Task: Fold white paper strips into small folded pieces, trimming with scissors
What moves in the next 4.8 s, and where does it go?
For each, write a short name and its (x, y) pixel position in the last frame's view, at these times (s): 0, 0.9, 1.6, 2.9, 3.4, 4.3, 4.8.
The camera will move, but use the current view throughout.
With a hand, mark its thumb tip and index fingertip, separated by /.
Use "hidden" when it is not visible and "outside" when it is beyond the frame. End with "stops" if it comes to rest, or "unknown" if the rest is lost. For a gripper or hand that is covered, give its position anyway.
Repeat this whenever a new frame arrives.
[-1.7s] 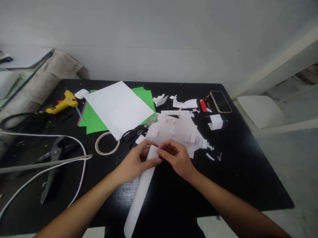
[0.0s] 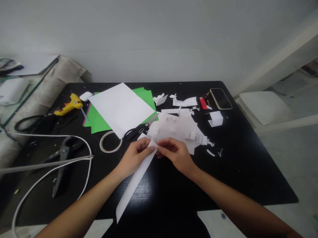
left hand: (157, 146)/(154, 150) (155, 146)/(154, 152) (156, 151)/(153, 156) (156, 155)/(153, 155) (156, 154)/(153, 155) (157, 152)/(153, 156) (154, 146)/(153, 154)
right hand: (156, 148)/(157, 145) (156, 152)/(156, 146) (155, 154)/(156, 149) (156, 156)/(156, 151) (155, 156)/(155, 152) (157, 153)/(159, 156) (158, 151)/(160, 154)

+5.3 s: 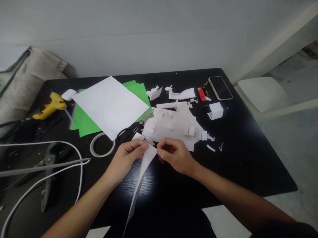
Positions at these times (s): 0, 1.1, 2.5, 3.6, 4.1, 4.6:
long folded white paper strip: (139, 182) (136, 180) (142, 160) (145, 155) (162, 172) (163, 175)
left hand: (150, 146)/(151, 152) (153, 150)/(151, 158) (152, 155)/(151, 159) (137, 135)/(137, 133) (160, 160)/(153, 141) (159, 155)/(154, 155)
right hand: (156, 151)/(159, 154) (153, 147)/(157, 156) (157, 142)/(159, 147) (149, 171)/(151, 164) (154, 148)/(155, 140) (153, 152)/(156, 142)

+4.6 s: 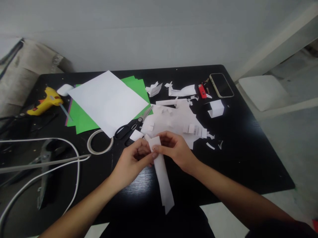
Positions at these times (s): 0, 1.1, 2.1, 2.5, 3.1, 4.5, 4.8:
long folded white paper strip: (162, 173) (166, 177) (169, 181) (171, 183) (170, 183) (174, 181) (174, 181)
left hand: (158, 153)/(153, 153) (159, 157)/(156, 162) (150, 150)/(153, 145) (151, 150)/(152, 146) stops

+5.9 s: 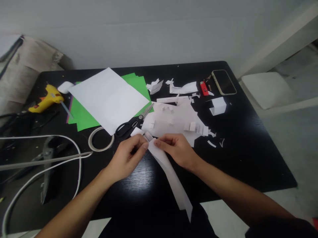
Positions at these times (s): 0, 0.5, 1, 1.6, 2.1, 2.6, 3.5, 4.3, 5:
long folded white paper strip: (171, 175) (168, 166) (169, 170) (158, 158) (159, 158) (153, 151) stops
left hand: (147, 144)/(145, 152) (144, 141)/(143, 149) (150, 143)/(149, 149) (137, 132)/(136, 143) (140, 134)/(141, 135) (147, 140)/(141, 154) (150, 143)/(146, 153) (152, 146)/(150, 154) (151, 145)/(148, 152)
right hand: (153, 142)/(153, 147) (153, 141)/(149, 149) (148, 148)/(149, 157) (148, 148)/(147, 155) (149, 148)/(148, 154) (148, 148)/(149, 153) (148, 147)/(148, 156) (147, 154)/(149, 156) (147, 157)/(150, 159)

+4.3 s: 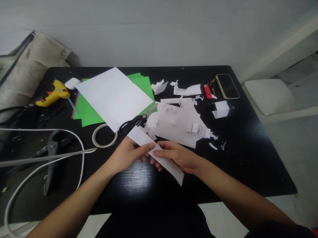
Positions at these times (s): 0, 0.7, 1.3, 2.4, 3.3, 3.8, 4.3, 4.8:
long folded white paper strip: (156, 153) (156, 152) (156, 155) (147, 146) (141, 146) (138, 144) (142, 143) (143, 143)
left hand: (155, 145)/(152, 152) (154, 144)/(150, 151) (155, 158)/(155, 143) (151, 149)/(149, 139) (154, 159)/(151, 146) (154, 156)/(150, 144) (153, 153)/(152, 141) (153, 154)/(153, 139)
right hand: (150, 152)/(152, 155) (150, 155)/(152, 157) (152, 158)/(154, 170) (153, 155)/(152, 165) (153, 159)/(154, 171) (153, 160)/(152, 170) (153, 152)/(150, 161) (153, 147)/(152, 155)

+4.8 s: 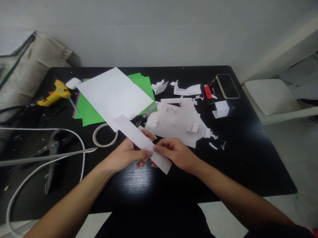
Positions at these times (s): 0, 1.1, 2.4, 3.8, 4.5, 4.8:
long folded white paper strip: (144, 143) (131, 134) (144, 156) (156, 170) (151, 155) (152, 155)
left hand: (154, 154)/(154, 139) (150, 140)/(147, 136) (152, 141)/(153, 137) (152, 140)/(145, 154) (139, 129)/(135, 143) (153, 143)/(149, 153)
right hand: (153, 146)/(153, 154) (156, 149)/(155, 146) (160, 135)/(160, 138) (153, 145)/(152, 151) (152, 149)/(152, 155) (152, 149)/(152, 154)

